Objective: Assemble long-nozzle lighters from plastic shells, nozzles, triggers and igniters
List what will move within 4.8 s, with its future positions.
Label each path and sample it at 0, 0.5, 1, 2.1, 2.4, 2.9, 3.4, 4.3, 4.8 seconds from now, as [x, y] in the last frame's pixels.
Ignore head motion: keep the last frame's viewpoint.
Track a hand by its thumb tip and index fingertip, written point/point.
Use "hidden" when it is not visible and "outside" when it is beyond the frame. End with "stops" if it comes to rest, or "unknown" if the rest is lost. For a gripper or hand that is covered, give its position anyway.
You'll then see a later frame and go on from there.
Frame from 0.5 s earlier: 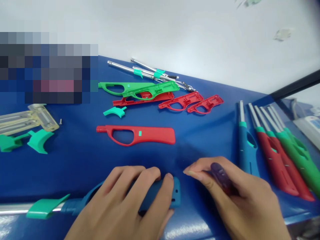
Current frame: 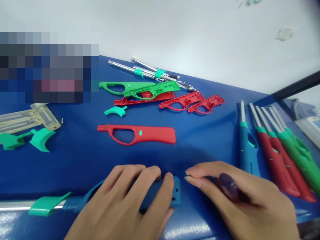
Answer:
purple-handled screwdriver: [230, 189] [212, 205] [218, 214] [211, 209] [207, 219] [211, 226] [215, 226] [217, 213] [235, 210]
small silver screw: [187, 175] hidden hidden hidden hidden hidden hidden [178, 188] [177, 188]
left hand: [165, 198]/[170, 176] [160, 193]/[168, 176] [161, 195]/[169, 176] [160, 193]/[168, 176] [163, 194]/[170, 176] [161, 194]/[168, 177] [160, 192]/[169, 175] [159, 196]/[170, 177] [166, 196]/[171, 178]
right hand: [194, 176]/[193, 181] [191, 185]/[174, 193] [207, 194]/[177, 195] [199, 192]/[180, 193] [206, 202]/[180, 196] [206, 210]/[177, 196] [210, 213]/[179, 197] [207, 190]/[183, 189] unknown

